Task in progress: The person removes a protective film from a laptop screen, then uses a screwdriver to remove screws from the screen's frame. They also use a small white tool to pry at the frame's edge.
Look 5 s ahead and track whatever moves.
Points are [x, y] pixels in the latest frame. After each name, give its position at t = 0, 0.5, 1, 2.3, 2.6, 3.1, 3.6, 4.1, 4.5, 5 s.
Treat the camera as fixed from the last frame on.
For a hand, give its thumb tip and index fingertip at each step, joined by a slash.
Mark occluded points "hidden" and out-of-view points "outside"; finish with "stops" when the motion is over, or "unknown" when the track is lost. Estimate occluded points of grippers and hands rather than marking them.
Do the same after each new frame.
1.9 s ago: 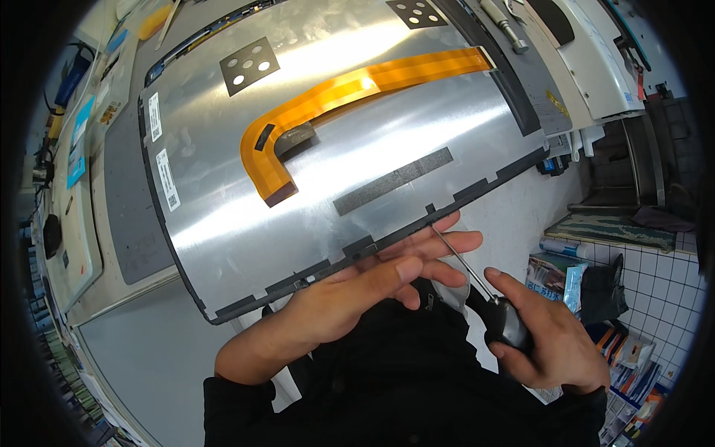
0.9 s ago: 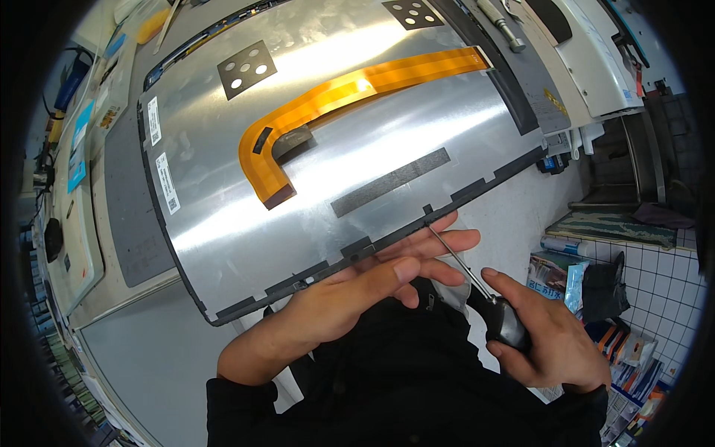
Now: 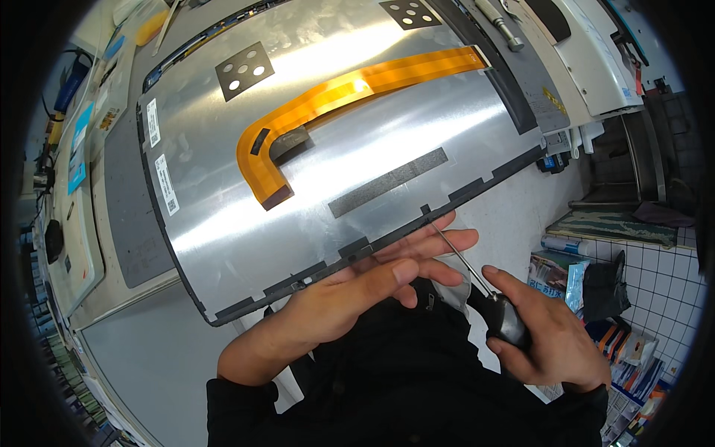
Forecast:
black electric screwdriver with long metal shaft: [502, 316] [499, 318] [496, 318] [502, 325] [495, 320] [501, 315] [488, 341] [508, 335] [530, 296] [519, 305]
left hand: [416, 261]/[440, 212] [415, 260]/[441, 212] [417, 261]/[440, 211] [412, 280]/[442, 226] [400, 309]/[414, 295] [369, 286]/[367, 284] [437, 265]/[445, 258] [445, 230]/[451, 217] [445, 260]/[469, 229] [420, 245]/[439, 216]
right hand: [489, 347]/[489, 265] [486, 349]/[484, 267] [484, 349]/[482, 267] [491, 359]/[481, 285] [495, 343]/[476, 293] [504, 336]/[487, 290] [488, 360]/[468, 322] [504, 360]/[489, 315] [512, 328]/[515, 258] [503, 335]/[503, 260]

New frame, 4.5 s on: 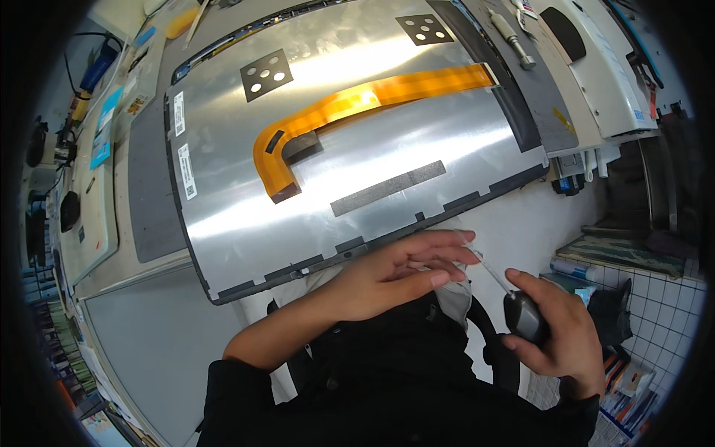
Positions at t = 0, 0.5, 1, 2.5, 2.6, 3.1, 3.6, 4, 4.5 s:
black electric screwdriver with long metal shaft: [523, 313] [510, 320] [510, 319] [480, 331] [477, 330] [488, 326] [481, 330] [473, 336] [493, 346]
left hand: [441, 268]/[469, 242] [414, 250]/[440, 225] [411, 245]/[435, 223] [380, 273]/[414, 236] [367, 277]/[401, 242] [371, 268]/[413, 236] [368, 267]/[413, 238] [367, 268]/[413, 236] [341, 338]/[362, 332]
right hand: [502, 344]/[510, 273] [492, 349]/[498, 274] [493, 350]/[499, 276] [472, 362]/[465, 283] [469, 359]/[461, 282] [485, 358]/[475, 284] [471, 358]/[466, 280] [465, 362]/[457, 288] [484, 367]/[478, 303]

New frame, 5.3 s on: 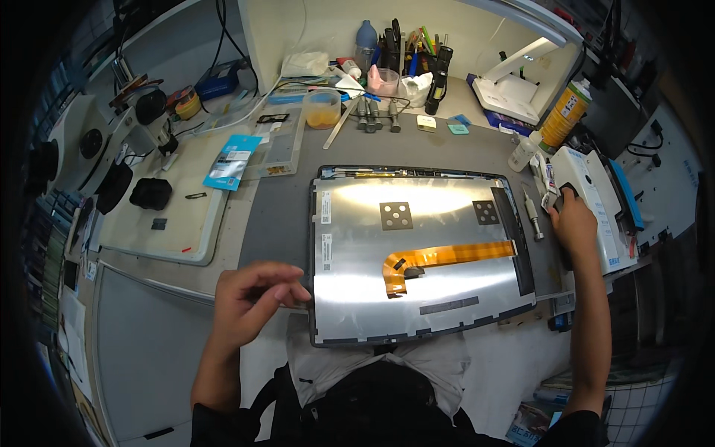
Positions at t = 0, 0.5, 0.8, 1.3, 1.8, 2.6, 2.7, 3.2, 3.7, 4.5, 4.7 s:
black electric screwdriver with long metal shaft: [560, 215] hidden hidden hidden hidden [564, 242] stops
small white pry tool with metal blade: [426, 122] [426, 122] [426, 122] [430, 121] [466, 109] [479, 340] [480, 339] [479, 336] [477, 336] [468, 338] [481, 339]
left hand: [285, 290]/[298, 273] [287, 269]/[299, 256] [273, 267]/[286, 259] [275, 266]/[289, 259] [244, 257]/[256, 254] [436, 361]/[449, 335] [435, 352]/[448, 332] [432, 345]/[453, 333] [432, 348]/[453, 333] [433, 359]/[450, 336] [435, 360]/[454, 335]
right hand: [556, 211]/[568, 195] [476, 140]/[475, 137] [470, 116]/[467, 113] [432, 129]/[437, 113] [462, 109]/[471, 121] [469, 342]/[472, 349] [469, 342]/[470, 348] [470, 338]/[468, 343] [468, 337]/[464, 341] [461, 340]/[460, 346] [470, 339]/[465, 341]

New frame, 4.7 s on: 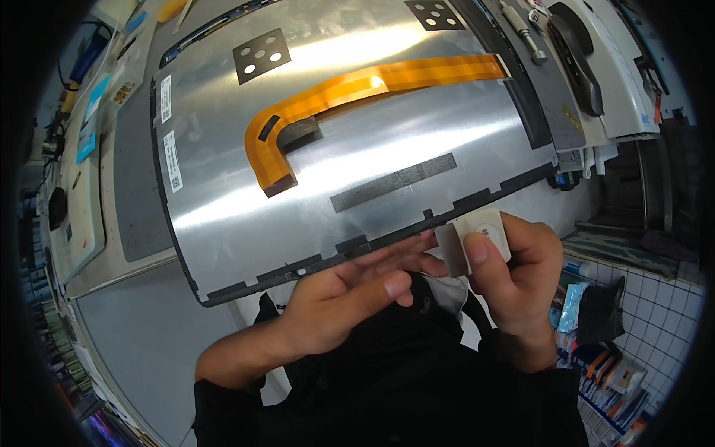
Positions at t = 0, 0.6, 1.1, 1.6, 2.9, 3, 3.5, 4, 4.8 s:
small white pry tool with metal blade: [473, 240] [459, 240] [453, 241] [449, 243] [458, 240] [456, 242] [450, 244] [470, 265] [469, 299]
left hand: [398, 285]/[428, 229] [379, 286]/[418, 231] [384, 290]/[418, 230] [387, 295]/[417, 232] [385, 295]/[417, 234] [386, 295]/[419, 234] [385, 298]/[417, 238] [406, 281]/[429, 222] [407, 227]/[428, 257]
right hand: [454, 240]/[446, 240] [447, 239]/[439, 249] [440, 240]/[433, 251] [435, 243]/[432, 251] [437, 241]/[433, 243] [438, 242]/[435, 244] [430, 244]/[429, 246] [446, 278]/[462, 277] [442, 315]/[479, 310]

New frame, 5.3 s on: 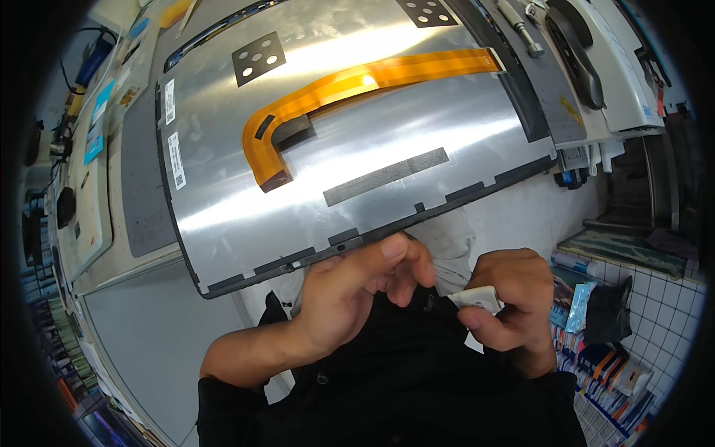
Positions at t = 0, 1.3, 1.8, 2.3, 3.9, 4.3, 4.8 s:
small white pry tool with metal blade: [470, 302] [428, 248] [419, 250] stops
left hand: [387, 229]/[425, 262] [341, 281]/[386, 239] [345, 290]/[385, 240] [346, 291]/[383, 241] [332, 295]/[376, 239] stops
right hand: [444, 315]/[470, 305] [414, 247]/[412, 258] [408, 245]/[405, 264] [407, 245]/[404, 254] [407, 251]/[401, 246] [411, 247]/[404, 245] [407, 254]/[398, 250]

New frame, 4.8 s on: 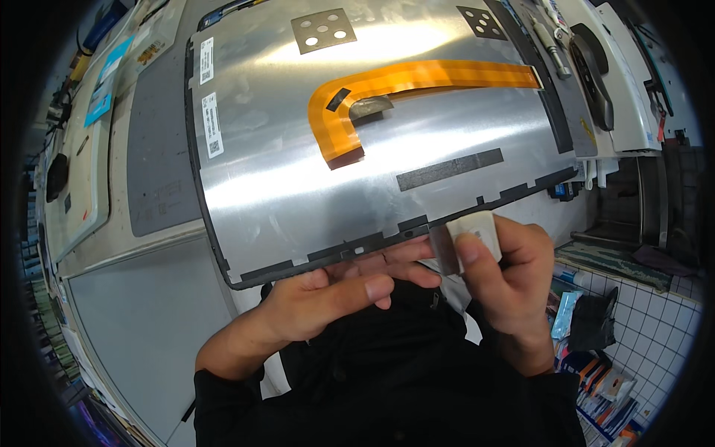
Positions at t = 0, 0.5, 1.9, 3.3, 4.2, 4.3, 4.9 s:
black electric screwdriver with long metal shaft: [595, 89] [595, 89] [595, 89] [595, 89] [597, 80] [591, 82] [636, 86]
small white pry tool with metal blade: [465, 241] [460, 240] [454, 244] [482, 320] outside stops
left hand: [383, 289]/[421, 231] [388, 287]/[417, 233] [382, 300]/[422, 236] [368, 362]/[363, 348] [148, 256]/[167, 234] [137, 222]/[162, 212] [139, 283]/[160, 272]
right hand: [454, 246]/[440, 242] [448, 243]/[437, 244] [441, 247]/[442, 251] [456, 307]/[476, 280] [589, 63]/[594, 63] [588, 82]/[600, 79] [619, 86]/[634, 78]

